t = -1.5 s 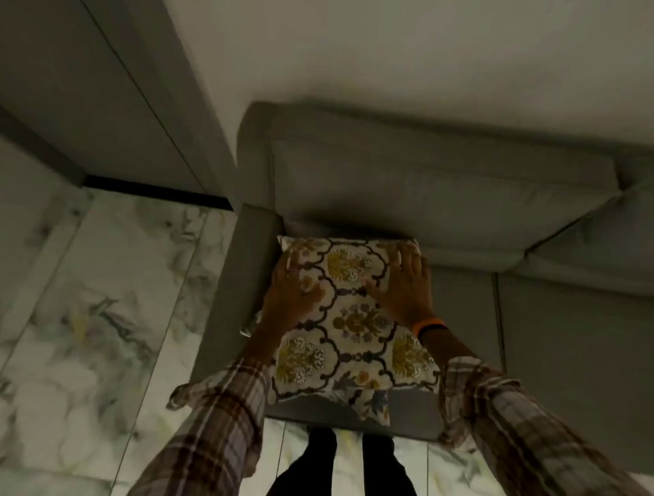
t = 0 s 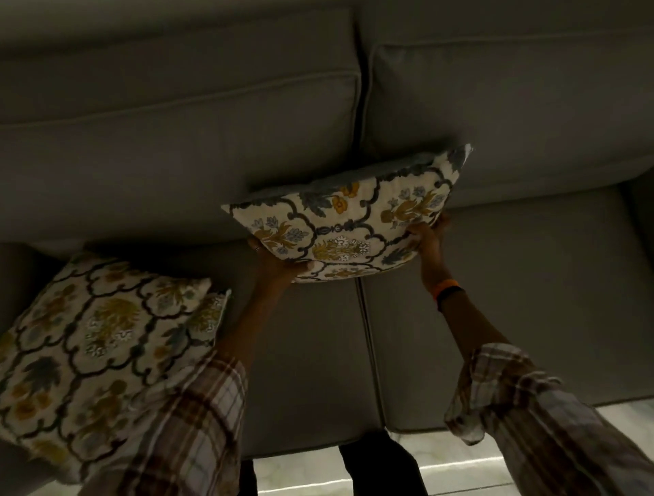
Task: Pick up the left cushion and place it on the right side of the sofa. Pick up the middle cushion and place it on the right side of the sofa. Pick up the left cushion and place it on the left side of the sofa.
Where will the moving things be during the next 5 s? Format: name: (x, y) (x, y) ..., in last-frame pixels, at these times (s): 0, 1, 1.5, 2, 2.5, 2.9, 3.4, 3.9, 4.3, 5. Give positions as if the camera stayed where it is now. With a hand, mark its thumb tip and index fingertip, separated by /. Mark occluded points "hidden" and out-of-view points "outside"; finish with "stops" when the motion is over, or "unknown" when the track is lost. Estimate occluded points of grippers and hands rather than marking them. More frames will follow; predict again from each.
floral patterned cushion: (92, 353) (84, 373) (121, 360) (244, 313) (465, 265) (561, 195) (572, 202) (588, 219) stops
floral patterned cushion: (209, 317) (209, 317) (209, 317) (209, 317) (209, 317) (209, 317) (209, 317) (209, 317) (209, 317) (103, 360)
left hand: (315, 263)/(260, 235) (90, 318)/(56, 287) (19, 319)/(43, 317) (167, 380)/(125, 336) (510, 324)/(467, 278) (615, 238)/(580, 226) (602, 218)/(561, 215) (496, 287)/(484, 251) (310, 344)/(300, 312) (67, 350)/(58, 335)
right hand: (409, 225)/(423, 214) (150, 346)/(204, 322) (109, 335)/(176, 318) (252, 329)/(286, 296) (624, 249)/(611, 237) outside outside (518, 286)/(535, 275) (332, 346)/(356, 323) (127, 355)/(187, 322)

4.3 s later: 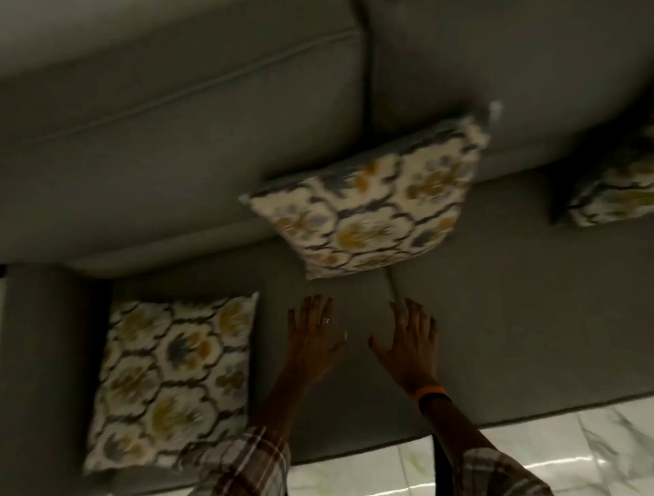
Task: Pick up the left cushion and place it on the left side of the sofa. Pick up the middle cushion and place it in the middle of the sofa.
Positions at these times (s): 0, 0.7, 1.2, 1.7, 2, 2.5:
floral patterned cushion: (174, 378) (211, 355) (157, 271) (131, 282) stops
left hand: (346, 337)/(332, 306) (108, 362)/(100, 349) (78, 317)/(56, 288) (148, 361)/(129, 344) (235, 357)/(220, 326) (352, 255)/(327, 219)
right hand: (370, 338)/(392, 312) (163, 362)/(219, 326) (141, 299)/(168, 262) (175, 339)/(221, 301) (277, 339)/(311, 308) (405, 234)/(435, 192)

